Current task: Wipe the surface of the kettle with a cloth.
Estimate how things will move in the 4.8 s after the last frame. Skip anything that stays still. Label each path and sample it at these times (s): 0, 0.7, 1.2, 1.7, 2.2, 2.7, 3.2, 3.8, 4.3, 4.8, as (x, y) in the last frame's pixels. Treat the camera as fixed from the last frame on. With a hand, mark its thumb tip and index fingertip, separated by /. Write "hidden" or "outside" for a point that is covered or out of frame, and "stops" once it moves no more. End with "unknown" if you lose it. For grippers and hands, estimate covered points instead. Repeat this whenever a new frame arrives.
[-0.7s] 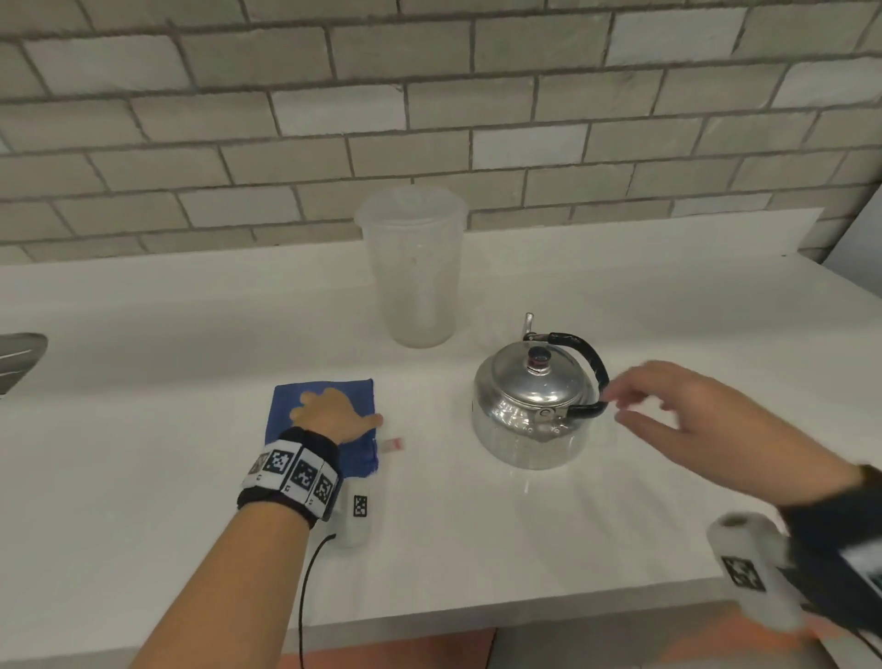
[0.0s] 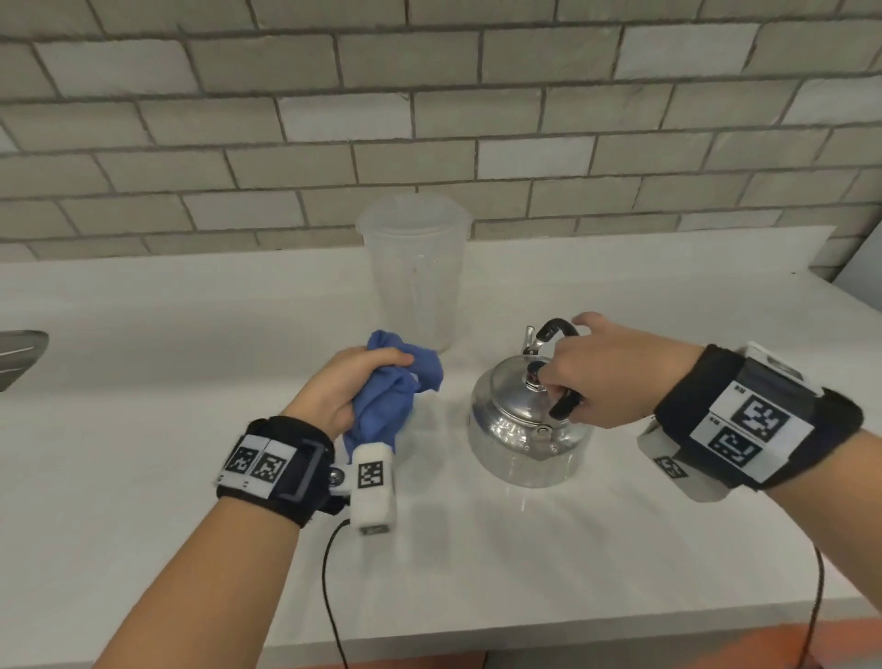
blue cloth: (391, 390) (411, 419) (411, 423) (414, 429) (418, 436) (419, 443) (425, 441) (444, 431) (369, 456) (406, 478)
steel kettle with black handle: (529, 421) (528, 414) (523, 403) (512, 396) (506, 383) (501, 381) (508, 380) (511, 389) stops
left hand: (410, 361)/(415, 374) (461, 382)/(477, 394) (460, 380)/(474, 387) (457, 378)/(467, 397) (477, 387)/(464, 383) (511, 411)/(476, 394) (500, 402)/(466, 383) (448, 366)/(465, 378) (280, 384)/(294, 390) (380, 418)/(359, 422)
right hand: (566, 398)/(567, 396) (515, 413)/(528, 381) (478, 385)/(513, 358) (460, 336)/(484, 324) (471, 309)/(491, 324) (476, 309)/(483, 328) (519, 328)/(507, 322) (509, 331)/(500, 315) stops

